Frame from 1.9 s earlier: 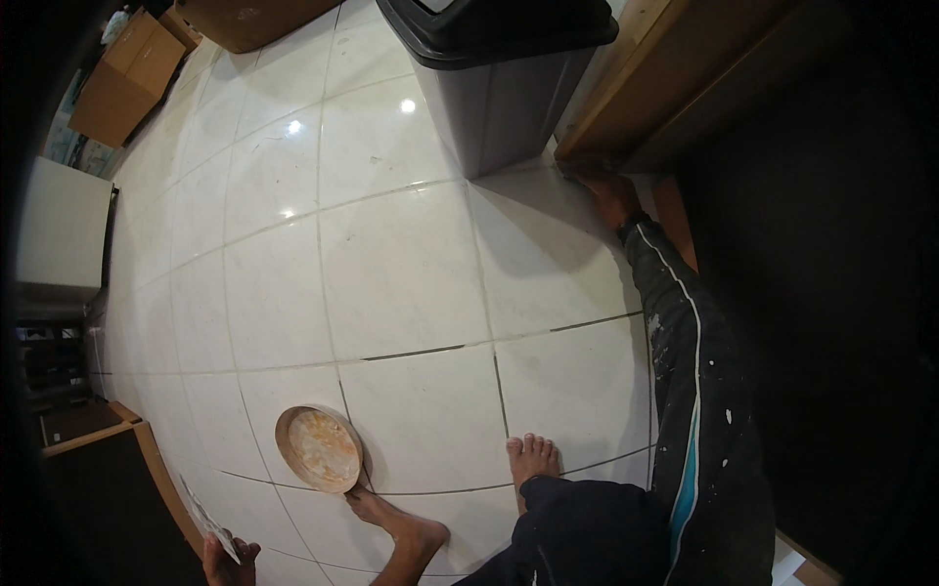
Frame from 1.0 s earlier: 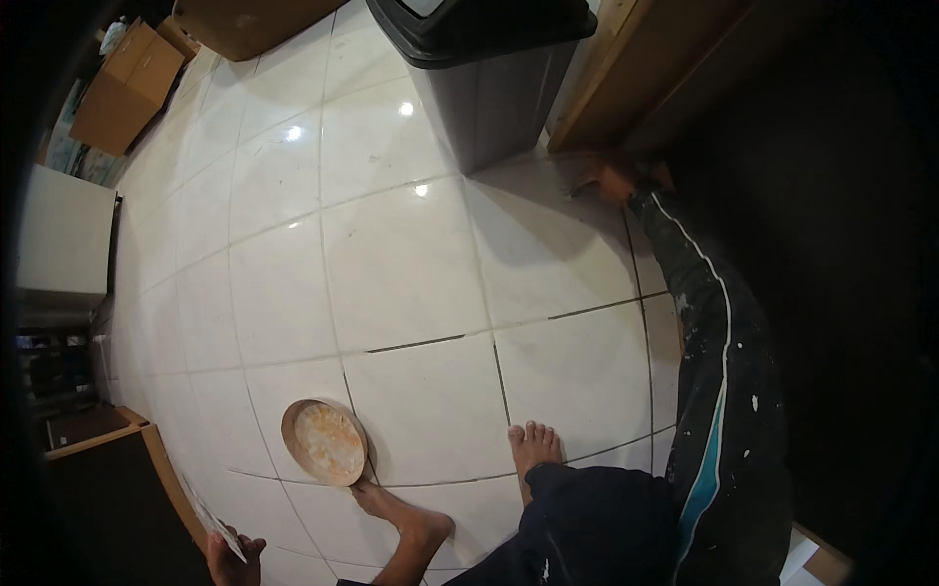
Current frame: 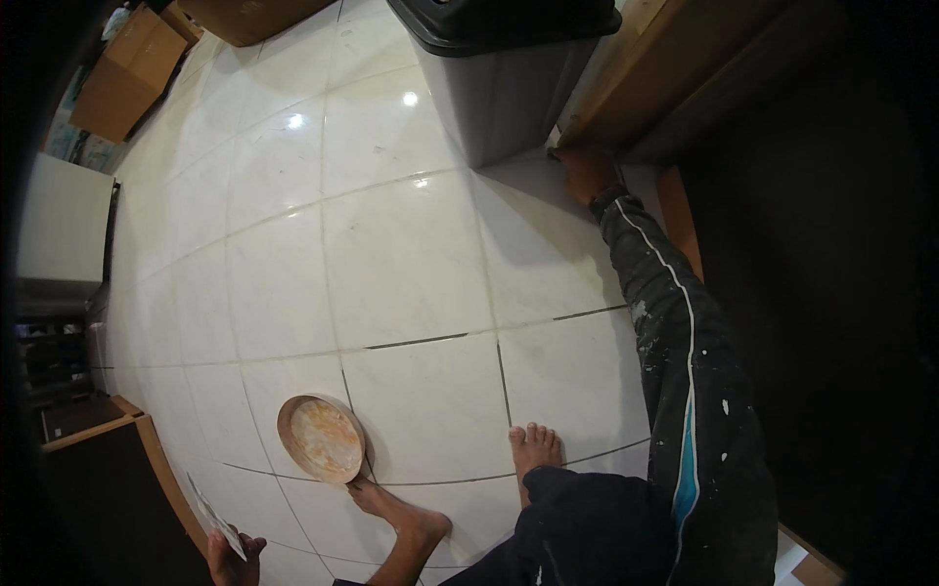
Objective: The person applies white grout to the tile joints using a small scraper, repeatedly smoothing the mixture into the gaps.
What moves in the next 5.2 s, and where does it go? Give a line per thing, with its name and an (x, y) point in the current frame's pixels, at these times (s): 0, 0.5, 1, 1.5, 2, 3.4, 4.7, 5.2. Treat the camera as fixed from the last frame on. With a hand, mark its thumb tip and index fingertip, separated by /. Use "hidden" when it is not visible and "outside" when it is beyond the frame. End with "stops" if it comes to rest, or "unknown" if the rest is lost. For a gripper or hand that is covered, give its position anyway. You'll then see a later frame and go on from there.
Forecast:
large grout-stained metal scraper blade: (217, 523) (216, 516) (215, 511) (214, 501) (205, 500) (214, 496) (204, 505) (220, 495)
small gray grout scraper: (556, 154) (556, 181) (605, 235) (611, 187) (614, 181) (621, 184) (616, 189) (601, 198)
left hand: (216, 537)/(223, 525) (211, 530)/(220, 518) (208, 523)/(216, 509) (219, 518)/(224, 504) (208, 514)/(214, 499) (207, 501)/(212, 490) (198, 503)/(202, 487) (215, 500)/(222, 491)
right hand: (570, 172)/(553, 154) (575, 187)/(550, 180) (614, 249)/(602, 231) (600, 201)/(601, 190) (623, 202)/(606, 182) (638, 188)/(619, 171) (609, 210)/(607, 192) (623, 210)/(602, 192)

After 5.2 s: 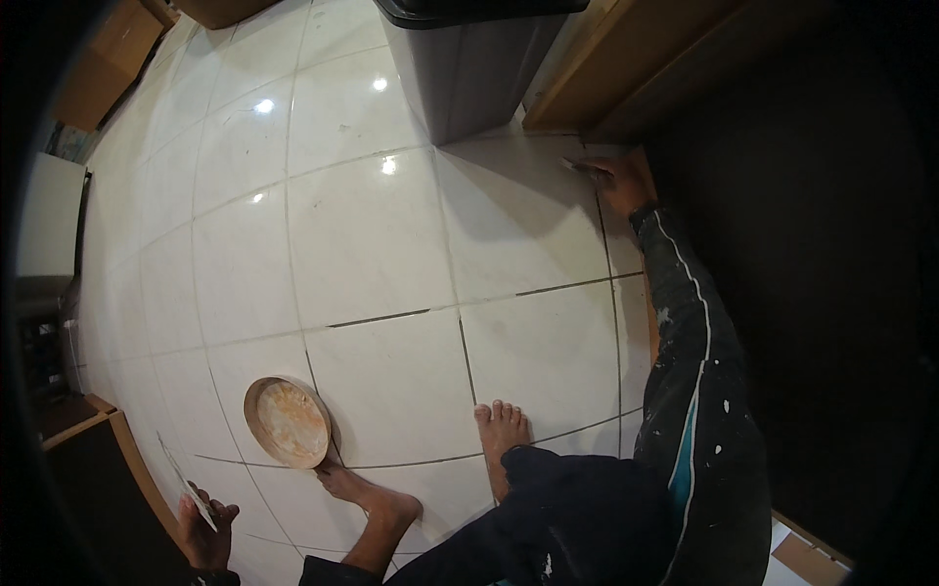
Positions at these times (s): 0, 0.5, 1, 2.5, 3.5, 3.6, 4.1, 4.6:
large grout-stained metal scraper blade: (189, 491) (190, 486) (192, 481) (198, 475) (194, 467) stops
small gray grout scraper: (581, 168) (597, 189) (605, 217) (605, 241) (588, 222) (594, 213) (616, 261) (607, 241)
left hand: (185, 496)/(191, 485) (187, 492)/(193, 482) (189, 491)/(194, 475) (193, 487)/(201, 473) (189, 478)/(197, 468) (188, 477)/(198, 468) (191, 473)/(200, 464) (185, 472)/(193, 459)
right hand: (604, 182)/(582, 163) (616, 190)/(598, 176) (609, 223)/(600, 206) (623, 249)/(611, 233) (608, 233)/(592, 216) (617, 213)/(598, 200) (632, 267)/(619, 256) (604, 267)/(608, 246)

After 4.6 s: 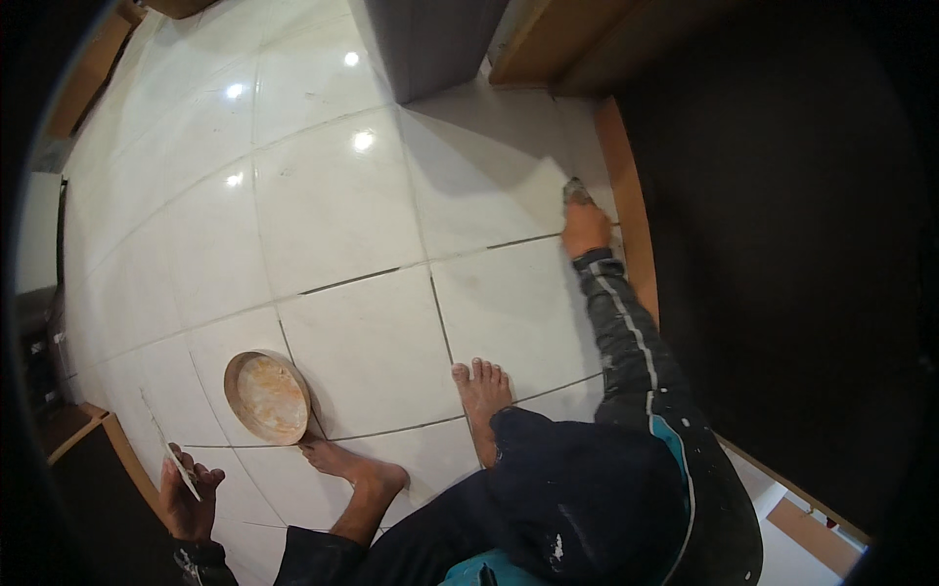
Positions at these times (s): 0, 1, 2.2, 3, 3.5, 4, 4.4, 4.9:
large grout-stained metal scraper blade: (172, 454) (165, 445) (201, 420) (413, 324) (403, 320) (419, 329) (422, 353) (386, 291)
small gray grout scraper: (575, 193) (592, 254) (575, 233) (476, 315) (513, 293) (482, 318) (505, 320) (476, 309)
left hand: (168, 462)/(174, 448) (163, 453)/(171, 437) (188, 444)/(199, 423) (395, 345)/(410, 321) (384, 340)/(394, 323) (396, 342)/(414, 327) (394, 357)/(417, 342) (380, 329)/(383, 299)
right hand: (573, 220)/(576, 198) (610, 258)/(600, 241) (592, 246)/(590, 227) (508, 334)/(477, 305) (527, 319)/(524, 276) (508, 335)/(500, 301) (528, 329)/(522, 286) (498, 322)/(495, 293)

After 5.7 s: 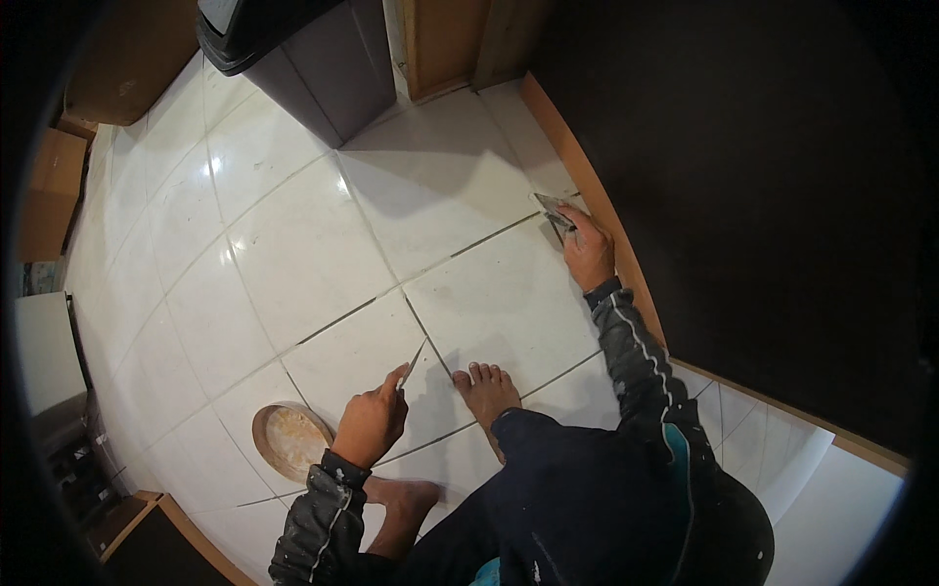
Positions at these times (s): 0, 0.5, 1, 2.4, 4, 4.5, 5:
small gray grout scraper: (556, 214) (569, 222) (569, 188) (545, 254) (519, 213) (493, 258) (519, 238)
left hand: (402, 401)/(403, 369) (409, 403)/(410, 372) (406, 398)/(406, 368) (398, 397)/(391, 370) (402, 397)/(399, 384) (406, 399)/(405, 388) (405, 397)/(405, 389)
right hand: (572, 232)/(561, 210) (585, 246)/(569, 234) (584, 210)/(581, 188) (565, 268)/(540, 247) (534, 239)/(530, 225) (510, 279)/(490, 259) (540, 264)/(523, 241)

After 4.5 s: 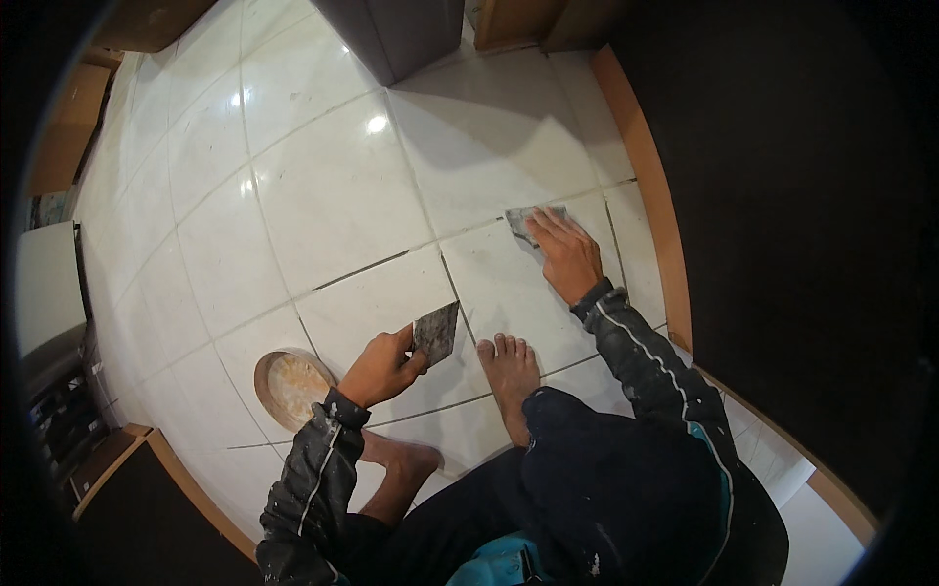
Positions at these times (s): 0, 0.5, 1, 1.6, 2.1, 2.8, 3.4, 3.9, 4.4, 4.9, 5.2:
large grout-stained metal scraper blade: (436, 334) (434, 333) (427, 333) (423, 335) (418, 336) (423, 309) (428, 301) (479, 342) (480, 333) (459, 334) (423, 303)
small gray grout scraper: (534, 224) (564, 208) (499, 223) (504, 230) (488, 255) (501, 255) (495, 260) (485, 265) (485, 267) (491, 259) (496, 251)
left hand: (423, 356)/(424, 345) (423, 353)/(424, 346) (413, 352)/(415, 346) (409, 350)/(412, 343) (406, 353)/(410, 345) (409, 323)/(420, 309) (413, 317)/(424, 305) (441, 368)/(457, 344) (447, 359)/(452, 340) (432, 346)/(447, 329) (408, 318)/(421, 313)
right hand: (549, 249)/(531, 225) (581, 238)/(567, 212) (521, 246)/(503, 226) (531, 248)/(511, 230) (495, 281)/(481, 261) (515, 275)/(510, 247) (505, 285)/(502, 254) (502, 283)/(504, 238) (501, 287)/(498, 242) (503, 279)/(505, 239) (511, 273)/(513, 237)

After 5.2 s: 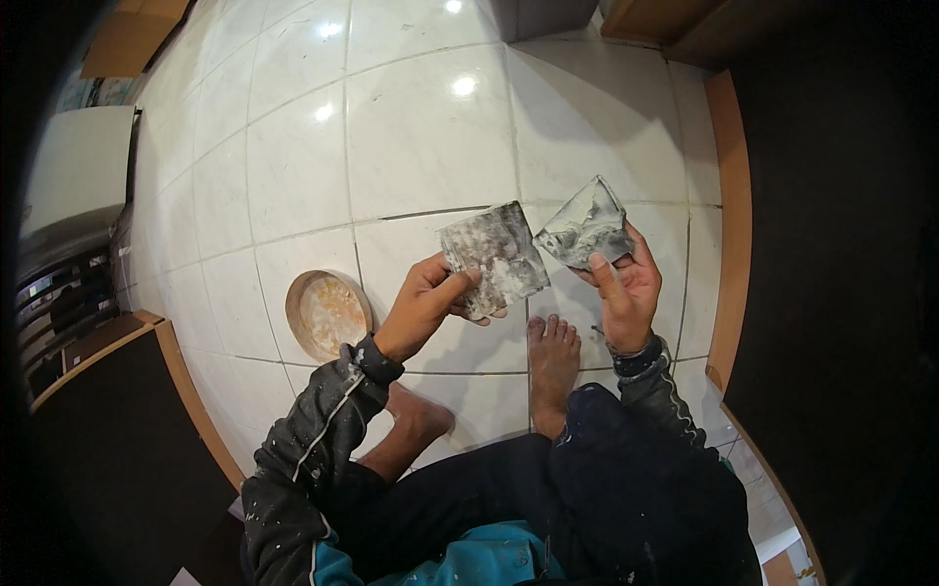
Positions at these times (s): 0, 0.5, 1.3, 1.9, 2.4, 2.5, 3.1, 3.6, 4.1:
large grout-stained metal scraper blade: (494, 259) (552, 317) (498, 248) (493, 247) (498, 253) (501, 253) (506, 265) (497, 255) (503, 234)
small gray grout scraper: (587, 227) (568, 235) (598, 227) (543, 255) (580, 236) (576, 238) (567, 233) (567, 248) (582, 244)
left hand: (475, 270)/(488, 269) (506, 334)/(532, 312) (482, 269)/(497, 267) (486, 261)/(503, 255) (481, 268)/(493, 255) (484, 267)/(496, 254) (487, 277)/(499, 266) (487, 273)/(497, 263) (491, 270)/(494, 259)
right hand: (597, 255)/(607, 218) (591, 265)/(590, 218) (601, 258)/(610, 223) (592, 287)/(559, 256) (593, 261)/(596, 229) (587, 265)/(591, 230) (602, 279)/(567, 246) (608, 279)/(579, 246) (597, 252)/(600, 232)

